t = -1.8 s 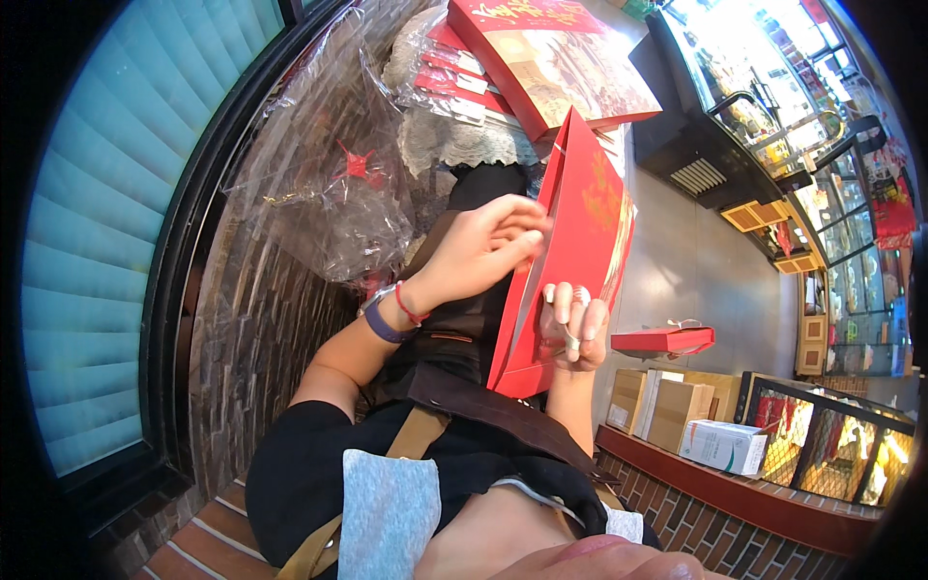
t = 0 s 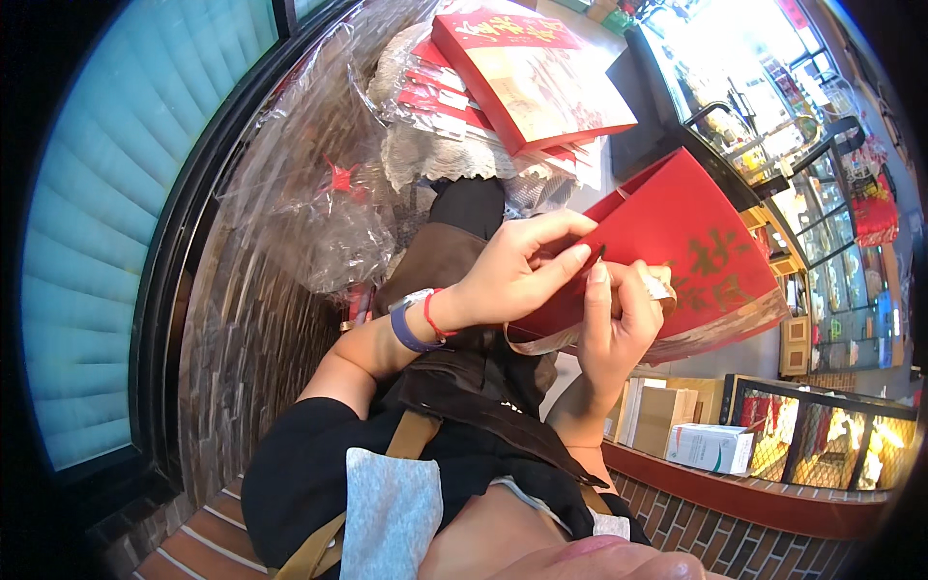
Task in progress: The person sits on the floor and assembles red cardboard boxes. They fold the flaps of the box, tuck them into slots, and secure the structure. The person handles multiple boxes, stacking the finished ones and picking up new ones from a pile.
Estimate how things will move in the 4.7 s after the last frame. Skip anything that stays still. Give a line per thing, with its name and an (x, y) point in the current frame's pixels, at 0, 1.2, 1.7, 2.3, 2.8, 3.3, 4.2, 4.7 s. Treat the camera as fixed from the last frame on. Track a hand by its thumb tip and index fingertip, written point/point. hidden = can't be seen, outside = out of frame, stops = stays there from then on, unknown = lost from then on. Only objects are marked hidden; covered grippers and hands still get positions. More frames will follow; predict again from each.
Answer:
red cardboard gift bag with gold lettering: (670, 264) (688, 287) (649, 265) (632, 253) (665, 299) (632, 307) (583, 307) (579, 302)
cream ribbon handle: (548, 342) (543, 369) (543, 366) (554, 364) (588, 352) (568, 354) (527, 232) (529, 225)
cream ribbon handle: (658, 289) (672, 314) (663, 315) (650, 304) hidden hidden (595, 383) (545, 314)
left hand: (584, 250)/(597, 236) (594, 298)/(618, 268) (587, 266)/(589, 282) (602, 320)/(627, 268) (601, 324)/(647, 309) (630, 326)/(628, 339) (514, 305)/(521, 289) (533, 289)/(534, 277)
right hand: (595, 270)/(596, 275) (608, 292)/(607, 303) (610, 299)/(602, 318) (673, 319)/(634, 321) (617, 360)/(608, 351) (518, 340)/(524, 332) (628, 343)/(658, 334) (540, 322)/(543, 314)

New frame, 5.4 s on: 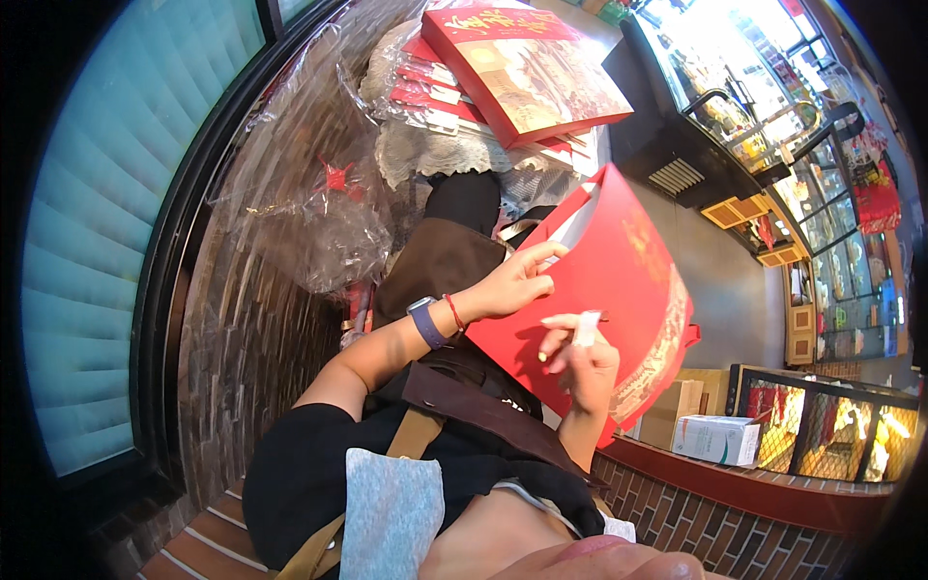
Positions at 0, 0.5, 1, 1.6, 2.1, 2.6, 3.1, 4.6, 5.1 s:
red cardboard gift bag with gold lettering: (602, 290) (640, 267) (616, 255) (620, 262) (607, 246) (607, 247) (607, 248) (564, 234) (574, 217)
cream ribbon handle: (519, 228) (547, 213) hidden hidden hidden hidden hidden (479, 212) (475, 211)
cream ribbon handle: (584, 333) (541, 361) (555, 334) (547, 303) (562, 321) (558, 325) (558, 324) (550, 316) (556, 358)
left hand: (550, 287)/(571, 262) (534, 291)/(557, 268) (513, 300)/(534, 270) (529, 309)/(541, 287) (522, 303)/(528, 289) (524, 304)/(530, 287) (524, 301)/(534, 285) (518, 289)/(534, 296) (556, 242)/(573, 190)
right hand: (565, 344)/(554, 349) (557, 328)/(540, 316) (523, 340)/(520, 318) (545, 306)/(548, 296) (548, 308)/(554, 305) (544, 299)/(553, 306) (547, 305)/(554, 297) (584, 306)/(570, 319) (589, 408)/(578, 402)

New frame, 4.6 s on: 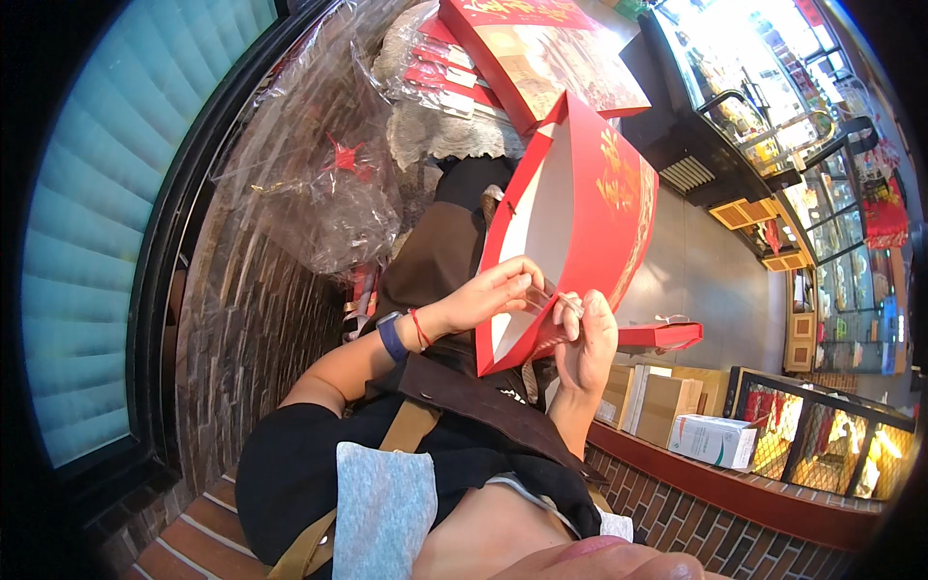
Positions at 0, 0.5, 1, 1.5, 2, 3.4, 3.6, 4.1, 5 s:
red cardboard gift bag with gold lettering: (577, 225) (589, 208) (639, 227) (672, 228) (665, 230) (665, 258) (668, 262) (664, 256) (650, 249)
cream ribbon handle: (492, 197) (487, 196) hidden hidden hidden (516, 215) (516, 218) (513, 220) (497, 220)
cream ribbon handle: (558, 307) (564, 350) (602, 337) (586, 252) (553, 329) (627, 296) (635, 296) (619, 301) (552, 348)
left hand: (528, 278)/(543, 285) (569, 233)/(589, 180) (568, 218)/(587, 189) (579, 243)/(587, 213) (575, 250)/(586, 218) (577, 278)/(585, 241) (577, 285)/(586, 248) (578, 276)/(587, 239) (582, 226)/(595, 252)
right hand: (594, 299)/(579, 312) (596, 403)/(583, 395) (741, 413)/(733, 413) (601, 259)/(616, 240) (590, 258)/(602, 257) (607, 261)/(614, 274) (615, 259)/(622, 269) (601, 253)/(612, 267) (619, 277)/(602, 299)

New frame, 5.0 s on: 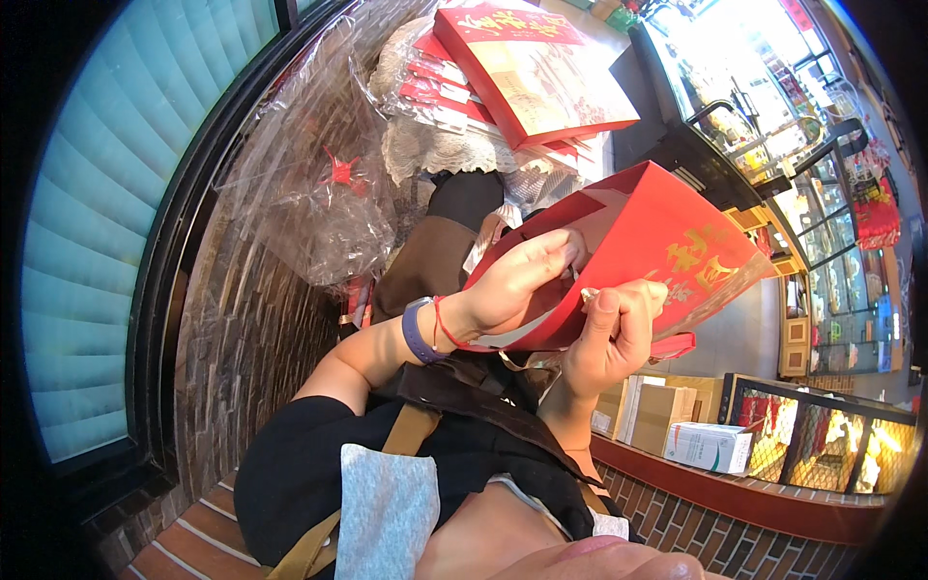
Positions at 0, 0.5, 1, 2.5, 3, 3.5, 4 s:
red cardboard gift bag with gold lettering: (638, 258) (638, 242) (644, 265) (653, 202) (611, 238) (613, 240) (614, 260)
cream ribbon handle: (490, 232) (504, 245) (515, 244) hidden hidden hidden hidden
cream ribbon handle: (544, 355) (627, 277) (634, 294) (499, 282) (514, 321) (536, 338) (534, 339)
left hand: (572, 237)/(585, 262) (570, 281)/(597, 251) (559, 279)/(601, 256) (435, 172)/(427, 142) (450, 132)/(471, 101) (406, 158)/(463, 153) (435, 203)/(501, 166)
right hand: (608, 285)/(592, 307) (659, 281)/(626, 294) (665, 301)/(626, 310) (724, 379)/(730, 366) (724, 362)/(736, 344) (708, 369)/(743, 291) (675, 375)/(708, 309)

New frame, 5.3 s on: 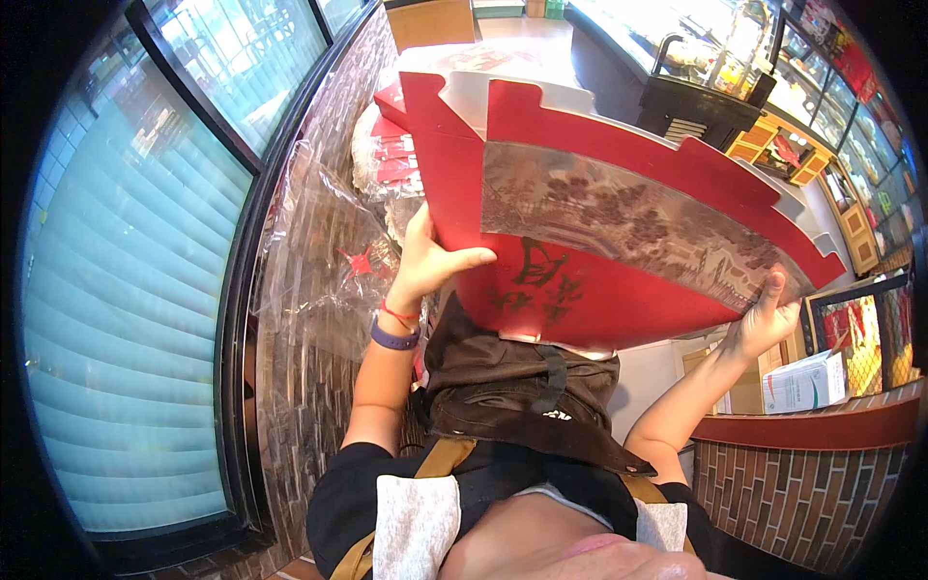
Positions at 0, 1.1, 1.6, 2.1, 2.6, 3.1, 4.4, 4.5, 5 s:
red cardboard gift bag with gold lettering: (594, 217) (581, 222) (572, 231) (572, 226) (575, 239) (582, 227) (584, 223) (588, 221) (582, 207)
cream ribbon handle: (558, 347) (544, 336) (536, 335) (532, 335) (532, 335) (543, 338) (534, 337) stops
left hand: (491, 246)/(466, 191) (448, 222)/(392, 158) (415, 220)/(417, 164) (420, 203)/(419, 148) (409, 206)/(415, 147) (404, 192)/(451, 138) (533, 252)/(522, 206) (542, 237)/(539, 185) (489, 219)/(477, 180)
right hand: (775, 280)/(781, 263) (758, 290)/(777, 250) (770, 307)/(765, 249) (780, 311)/(795, 241) (778, 332)/(784, 280) (712, 262)/(757, 229) (630, 276)/(653, 213) (630, 276)/(656, 226) (691, 235)/(726, 198)

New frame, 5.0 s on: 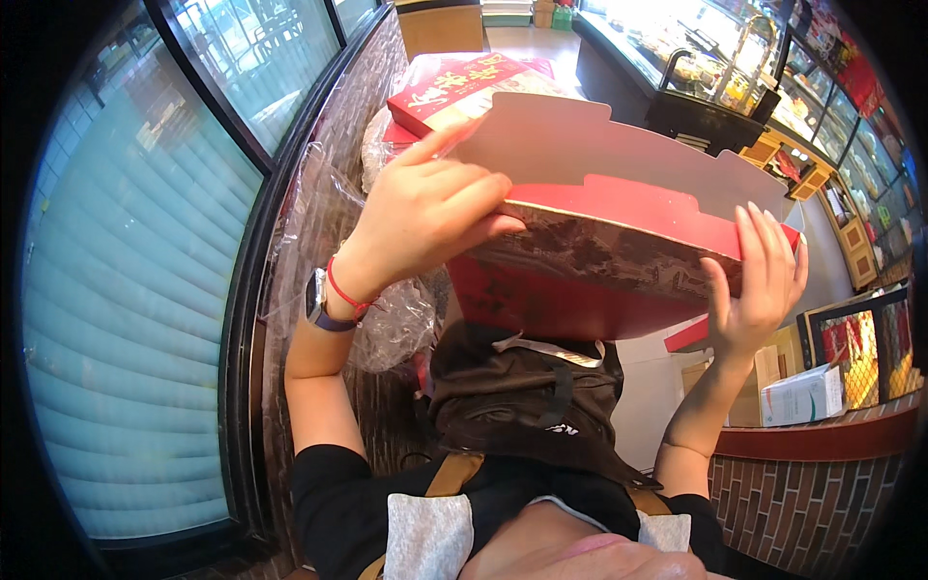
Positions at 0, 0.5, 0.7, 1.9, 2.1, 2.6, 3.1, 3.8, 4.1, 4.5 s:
red cardboard gift bag with gold lettering: (602, 225) (599, 233) (604, 240) (622, 251) (620, 251) (621, 258) (624, 261) (613, 269) (616, 259) (610, 258)
cream ribbon handle: (551, 349) (552, 345) (558, 344) (583, 352) (581, 352) (587, 350) (591, 351) (582, 353) (577, 353) (575, 352)
left hand: (510, 233)/(500, 194) (508, 237)/(495, 196) (501, 234)/(483, 182) (485, 184)/(491, 173) (474, 188)/(485, 176) (462, 203)/(473, 187) (458, 205)/(463, 166) (502, 189)/(506, 179) (540, 186)/(555, 147) (547, 196)/(557, 156)
right hand: (702, 252)/(736, 218) (766, 267)/(802, 243) (766, 268)/(799, 244) (773, 278)/(754, 257) (772, 271)/(755, 256) (780, 291)/(765, 260) (776, 302)/(779, 261) (755, 289)/(757, 271) (735, 269)/(741, 235) (727, 264)/(745, 243)

